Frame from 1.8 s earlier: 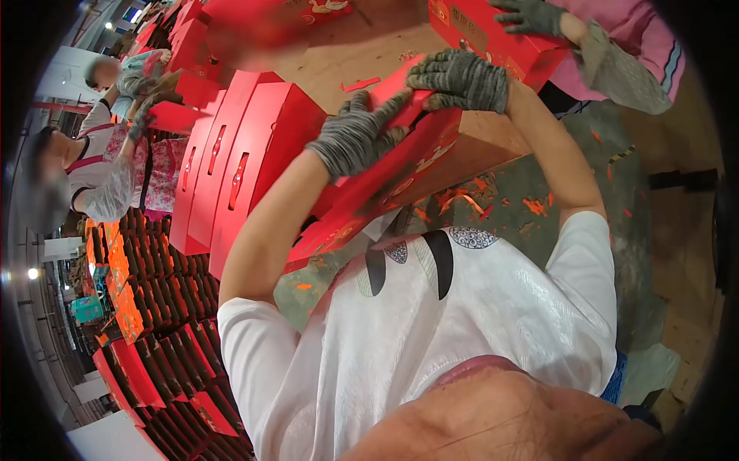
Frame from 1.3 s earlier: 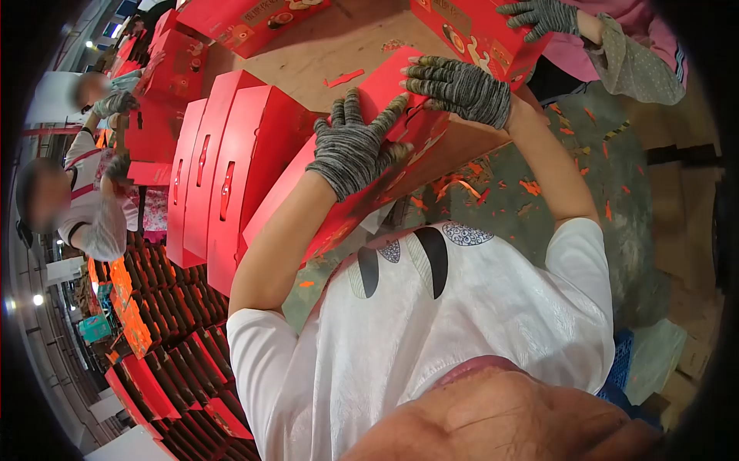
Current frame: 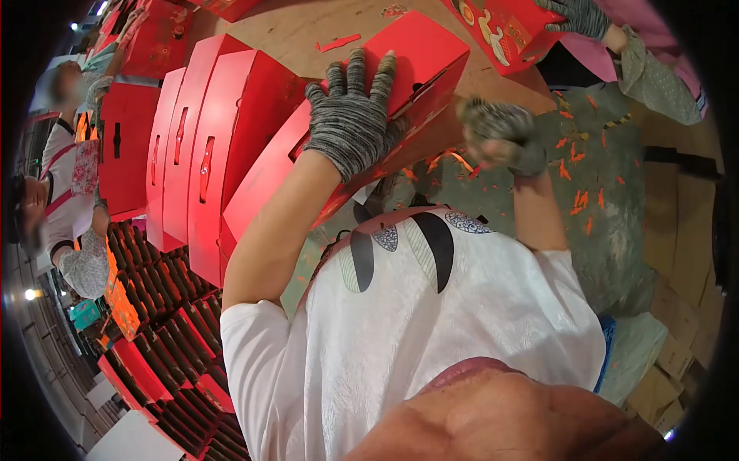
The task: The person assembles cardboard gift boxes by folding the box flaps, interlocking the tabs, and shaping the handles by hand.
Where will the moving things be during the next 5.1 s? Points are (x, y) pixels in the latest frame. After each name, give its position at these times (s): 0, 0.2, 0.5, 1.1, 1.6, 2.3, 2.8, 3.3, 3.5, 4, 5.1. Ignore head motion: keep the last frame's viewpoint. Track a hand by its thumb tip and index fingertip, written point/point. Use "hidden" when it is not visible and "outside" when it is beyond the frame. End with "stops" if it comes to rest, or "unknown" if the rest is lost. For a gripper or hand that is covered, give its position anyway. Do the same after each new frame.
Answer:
red cardboard gift box: (341, 136) (338, 141) (339, 142) (334, 141) (337, 141) (335, 136) (331, 139) (331, 133) (331, 137) (332, 131) (305, 179)
left hand: (402, 114)/(388, 53) (403, 115)/(400, 56) (404, 119)/(398, 60) (407, 103)/(404, 55) (412, 111)/(410, 59) (418, 103)/(406, 53) (419, 96)/(401, 48) unknown
right hand: (467, 137)/(459, 123) (457, 114)/(448, 130) (406, 79)/(417, 106) (418, 91)/(424, 117) (422, 84)/(423, 109) (418, 98)/(426, 97) (435, 83)/(438, 45) (426, 88)/(391, 50) (427, 89)/(396, 47) (418, 87)/(396, 40) (312, 182)/(290, 147)

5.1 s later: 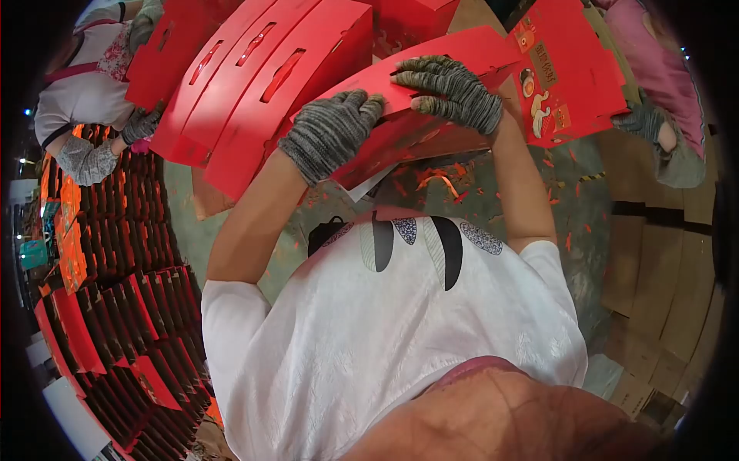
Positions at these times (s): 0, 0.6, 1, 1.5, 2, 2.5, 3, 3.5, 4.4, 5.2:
red cardboard gift box: (404, 104) (392, 103) (390, 99) (397, 94) (406, 92) (407, 90) (407, 87) (414, 80) (453, 61) (451, 64)
left hand: (364, 125)/(373, 95) (356, 135)/(367, 84) (356, 127)/(382, 94) (360, 151)/(383, 108) (362, 158)/(389, 114) (374, 156)/(396, 106) (363, 161)/(397, 112) (378, 149)/(406, 105) (407, 133)/(412, 67) (423, 127)/(430, 73)
right hand: (412, 107)/(397, 77) (403, 106)/(401, 70) (401, 107)/(402, 71) (407, 120)/(400, 83) (412, 131)/(403, 102) (410, 150)/(415, 110) (442, 117)/(438, 95) (423, 100)/(417, 79) (442, 103)/(434, 81) (428, 90)/(434, 119)

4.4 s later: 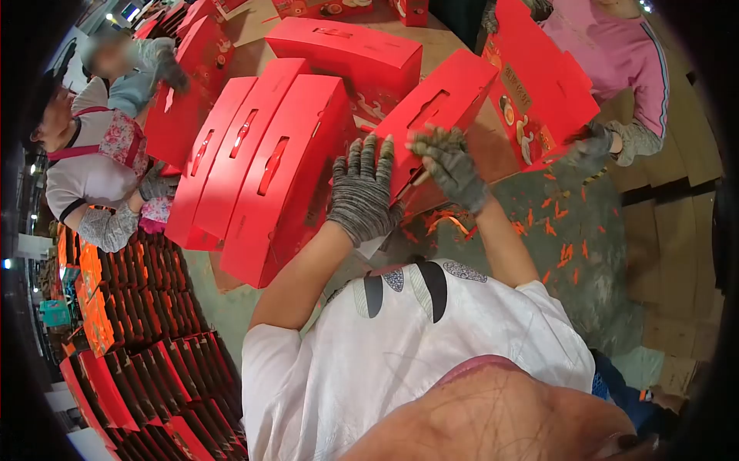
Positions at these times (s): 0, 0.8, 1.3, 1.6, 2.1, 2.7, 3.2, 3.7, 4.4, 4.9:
red cardboard gift box: (425, 121) (425, 123) (427, 122) (426, 122) (434, 117) (357, 177) (345, 173) (345, 175) stops
left hand: (396, 200)/(387, 138) (410, 191)/(406, 137) (406, 178)/(406, 138) (409, 182)/(403, 139) (424, 176)/(396, 125) (350, 259)/(315, 215) (217, 252)/(192, 249) (168, 223)/(179, 210) (216, 236)/(207, 213) (271, 235)/(256, 200)
right hand: (423, 165)/(411, 144) (408, 154)/(420, 178) (419, 164)/(420, 183) (425, 167)/(423, 186) (454, 161)/(450, 165) (402, 197)/(400, 153) (377, 198)/(379, 161) (364, 225)/(379, 195) (349, 230)/(385, 198) (346, 216)/(375, 192)

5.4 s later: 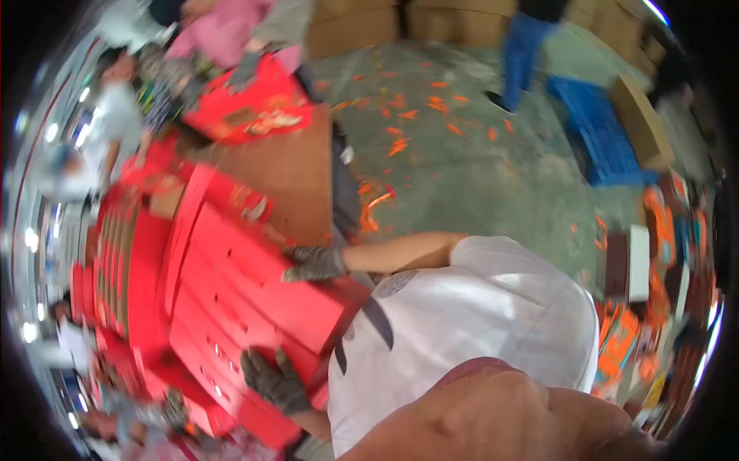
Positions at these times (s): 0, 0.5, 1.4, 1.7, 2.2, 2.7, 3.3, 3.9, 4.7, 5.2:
red cardboard gift box: (260, 277) (258, 271) (253, 267) (252, 261) (248, 264) (247, 262) (251, 271) stops
red cardboard gift box: (202, 213) (202, 213) (202, 213) (190, 244) (222, 196) (262, 168) (268, 204) (246, 206) (240, 200) (238, 196)
red gift box with brown-lined flaps: (148, 277) (148, 277) (148, 277) (148, 277) (148, 277) (148, 277) (148, 277) (148, 277) (164, 235) (205, 131)
left hand: (279, 351)/(248, 350) (280, 349)/(250, 350) (262, 254)/(221, 271) (265, 248)/(220, 251) (266, 250)/(220, 250) (263, 244)/(221, 249) (265, 231)/(218, 242) (273, 187)/(226, 209) (272, 192)/(227, 206) (273, 195)/(226, 205)
right hand: (282, 281)/(278, 254) (289, 267)/(281, 250) (253, 205)/(232, 186) (215, 199)/(183, 188) (239, 165)/(203, 153) (260, 142)/(261, 148) (296, 206)/(305, 218) (162, 181)/(144, 174) (171, 184)/(176, 176) (251, 106)/(261, 101)

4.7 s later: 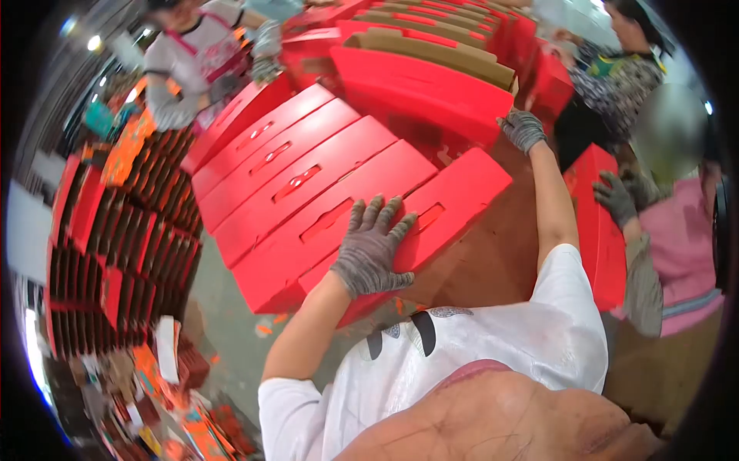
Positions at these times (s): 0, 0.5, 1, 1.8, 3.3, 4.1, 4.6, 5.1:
red gift box with brown-lined flaps: (421, 98) (523, 202) (546, 283) (577, 326) (530, 334) (563, 336) (560, 327) (555, 325)
right hand: (495, 113)/(506, 121) (552, 266)/(554, 282) (566, 366)/(576, 367) (566, 409)/(587, 396) (608, 358)/(601, 328) (611, 345)/(631, 328) (583, 342)/(599, 311) (569, 337)/(593, 309)

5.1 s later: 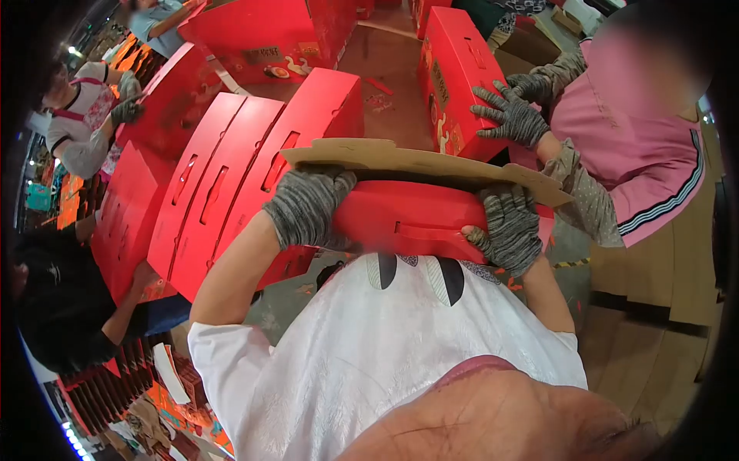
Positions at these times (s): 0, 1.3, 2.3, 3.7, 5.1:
red gift box with brown-lined flaps: (421, 213) (429, 207) (426, 208) (419, 205) (424, 193)
left hand: (348, 251)/(348, 178) (355, 231)/(361, 168) (375, 241)/(354, 177) (380, 228)/(355, 170) (414, 197)/(432, 130)
right hand: (466, 225)/(485, 187) (490, 194)/(495, 190) (522, 184)/(524, 170) (454, 207)/(445, 176) (473, 194)/(513, 165)

